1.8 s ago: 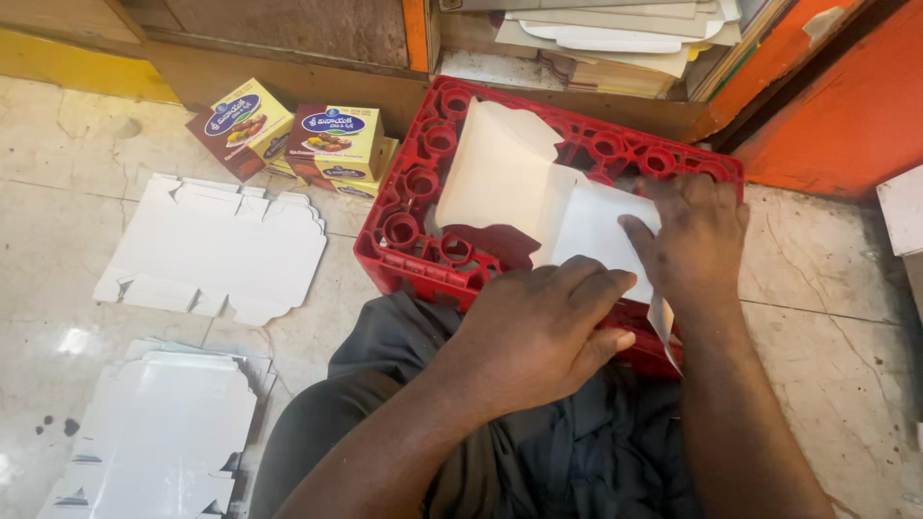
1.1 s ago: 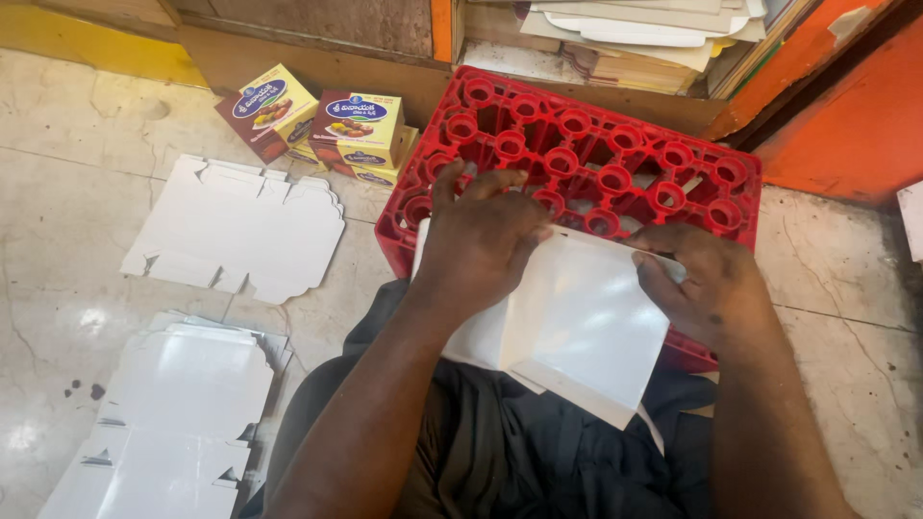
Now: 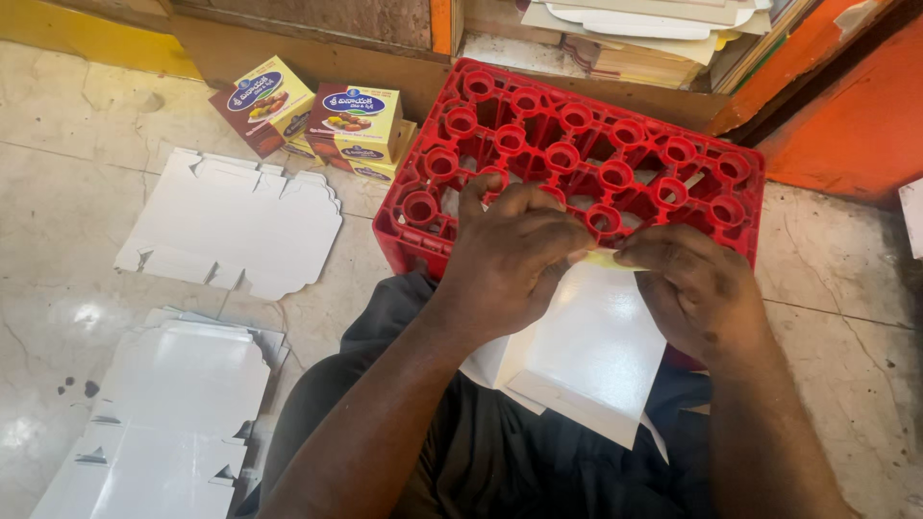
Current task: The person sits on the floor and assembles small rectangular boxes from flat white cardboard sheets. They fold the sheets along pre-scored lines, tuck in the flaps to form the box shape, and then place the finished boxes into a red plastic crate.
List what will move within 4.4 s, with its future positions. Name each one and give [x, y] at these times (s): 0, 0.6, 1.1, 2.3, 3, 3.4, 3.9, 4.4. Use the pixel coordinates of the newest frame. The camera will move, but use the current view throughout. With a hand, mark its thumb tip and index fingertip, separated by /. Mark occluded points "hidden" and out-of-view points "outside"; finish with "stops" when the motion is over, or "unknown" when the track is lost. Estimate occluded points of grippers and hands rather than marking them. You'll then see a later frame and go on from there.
yellow and maroon printed cardboard box with white inside: [577, 334] [597, 147] [632, 141] [662, 165] [685, 151] [684, 149] [704, 130] [635, 210]
left hand: [573, 254]/[583, 249] [640, 288]/[633, 245] [604, 285]/[624, 250] [577, 238]/[583, 211] [574, 253]/[594, 212] [579, 262]/[594, 210] [532, 191]/[489, 137] [583, 263]/[563, 207]
right hand: [641, 259]/[631, 257] [701, 226]/[709, 200] [657, 228]/[667, 183] [632, 225]/[635, 210] [634, 234]/[667, 210] [625, 241]/[677, 204] [701, 213]/[710, 178] [718, 220]/[686, 198]

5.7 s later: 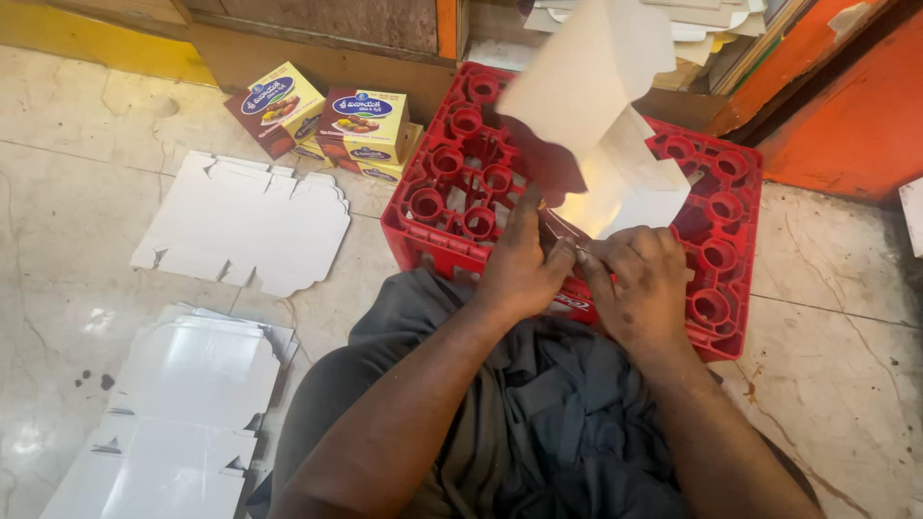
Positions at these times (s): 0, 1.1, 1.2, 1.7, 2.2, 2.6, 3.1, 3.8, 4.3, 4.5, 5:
yellow and maroon printed cardboard box with white inside: [598, 151] [579, 165] [609, 164] [603, 155] [617, 165] [605, 173] [608, 192] [613, 184] [611, 190] [607, 186] [602, 186]
left hand: [569, 243]/[533, 188] [566, 217]/[484, 139] [592, 255]/[542, 154] [573, 231]/[573, 172] [583, 235]/[602, 188] [620, 230]/[577, 180] [605, 257]/[601, 213] [580, 230]/[570, 200] [579, 226]/[569, 216] [580, 242]/[563, 217] [570, 220]/[556, 208]
right hand: [585, 254]/[591, 249] [615, 222]/[669, 183] [627, 223]/[679, 181] [612, 240]/[663, 177] [616, 241]/[667, 192] [609, 245]/[625, 225] [656, 224]/[686, 180] [659, 231]/[675, 214] [655, 234]/[671, 216] [658, 234]/[667, 213] [652, 229]/[666, 198]

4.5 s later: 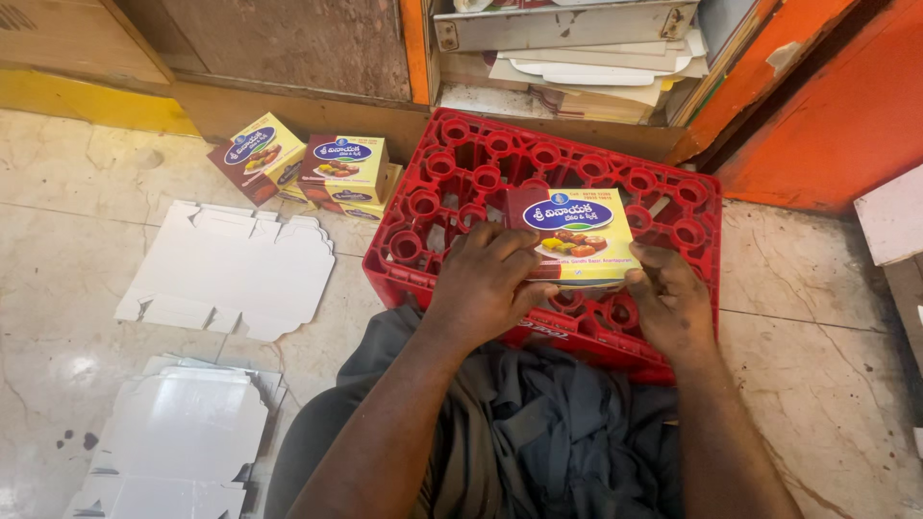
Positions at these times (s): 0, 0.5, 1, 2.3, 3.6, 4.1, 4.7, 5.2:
yellow and maroon printed cardboard box with white inside: [574, 234] [570, 233] [576, 238] [566, 257] [567, 280] [574, 274] [602, 245] [614, 237]
left hand: [552, 291]/[533, 269] [541, 270]/[527, 258] [543, 260]/[516, 254] [569, 306]/[602, 267] [554, 288]/[545, 223] [572, 294]/[571, 245] [543, 252]/[531, 233] [599, 314]/[554, 234]
right hand: [628, 273]/[634, 252] [621, 269]/[632, 239] [655, 263]/[659, 240] [629, 287]/[636, 251] [585, 323]/[611, 256] [591, 320]/[626, 263] [657, 278]/[645, 231] [660, 257]/[641, 247]

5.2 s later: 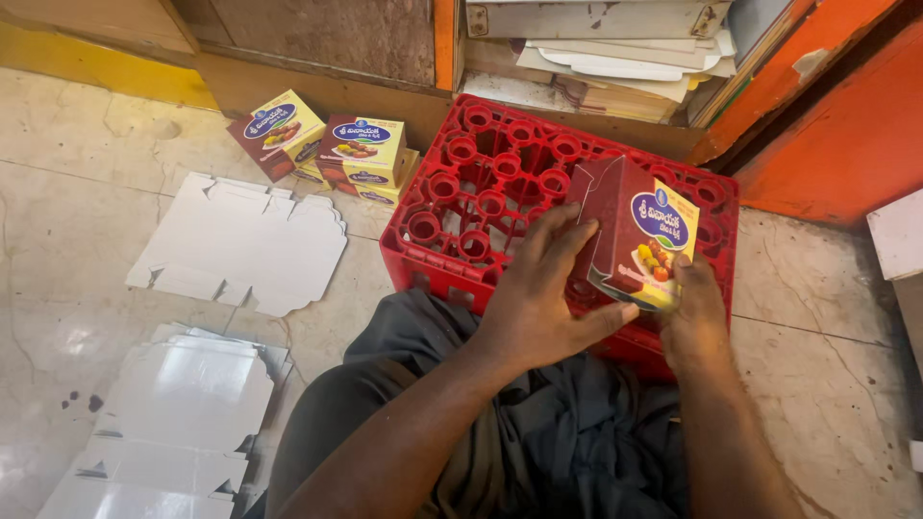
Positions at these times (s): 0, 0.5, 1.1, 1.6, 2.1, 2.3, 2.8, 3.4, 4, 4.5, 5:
yellow and maroon printed cardboard box with white inside: [637, 234] [647, 234] [609, 238] [596, 230] [595, 227] [595, 231] [613, 244] [612, 236] [606, 231] [330, 128] [353, 196]
left hand: [621, 308]/[581, 225] [603, 289]/[568, 208] [576, 268]/[560, 244] [559, 264]/[552, 237] [568, 270]/[537, 223] [571, 270]/[537, 231] [579, 273]/[548, 241] [600, 293]/[564, 221] [592, 302]/[567, 213] [357, 164]/[303, 145] [367, 215]/[343, 206]
right hand: [681, 258]/[660, 247] [721, 250]/[691, 231] [668, 270]/[667, 244] [639, 274]/[636, 248] [631, 271]/[659, 231] [632, 271]/[655, 227] [683, 260]/[701, 232] [655, 270]/[673, 220] [653, 277]/[651, 215] [575, 303]/[589, 272] [555, 310]/[571, 288]

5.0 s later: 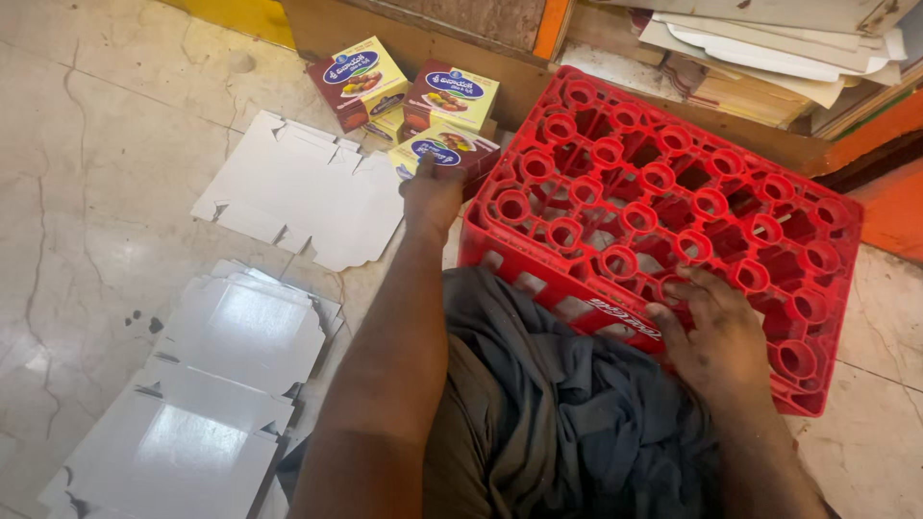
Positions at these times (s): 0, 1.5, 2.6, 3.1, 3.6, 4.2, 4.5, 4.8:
yellow and maroon printed cardboard box with white inside: [444, 153] [527, 167] [445, 123] [445, 123] [445, 123] [452, 128] [439, 122] [410, 109]
yellow and maroon printed sweet box: [356, 81] [356, 81] [356, 81] [306, 62] [300, 58] [290, 53] stops
left hand: [456, 175]/[430, 161] [522, 212]/[517, 173] [367, 116]/[333, 96] [300, 62]/[287, 47] unknown
right hand: [652, 307]/[674, 288] [721, 344]/[755, 301] [640, 316]/[675, 288] [704, 343]/[727, 330] [698, 327]/[722, 314] [654, 314]/[688, 298] stops

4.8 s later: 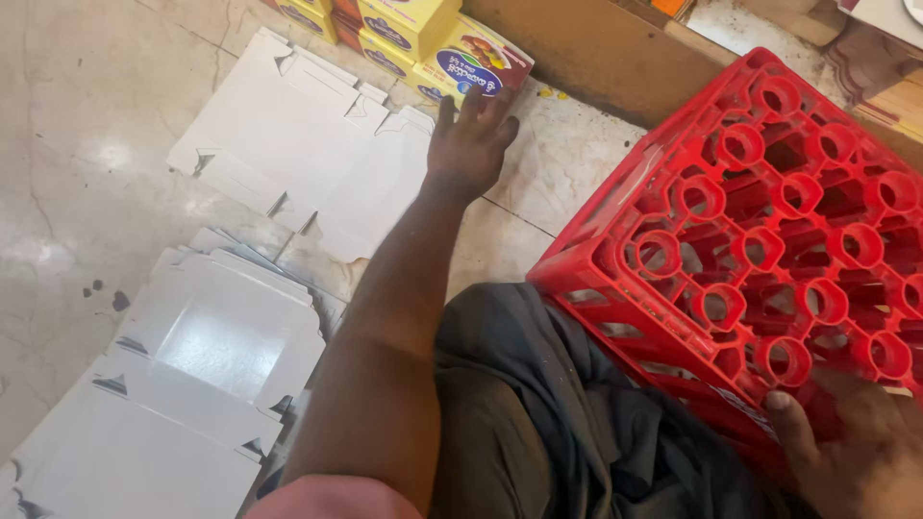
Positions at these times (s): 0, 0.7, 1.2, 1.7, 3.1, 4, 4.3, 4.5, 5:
flat white die-cut cardboard sheet: [310, 147] [295, 202] [285, 174] outside outside outside stops
left hand: [495, 142]/[503, 123] [408, 245]/[399, 239] [359, 194]/[356, 204] [855, 512]/[855, 496] [788, 383]/[794, 371] [872, 290]/[882, 176] [874, 281]/[879, 181] [869, 290]/[874, 199] [847, 275]/[856, 203]
right hand: [769, 392]/[822, 377] [741, 374]/[793, 362] [762, 373]/[814, 361] outside [745, 419]/[811, 370] outside outside outside outside

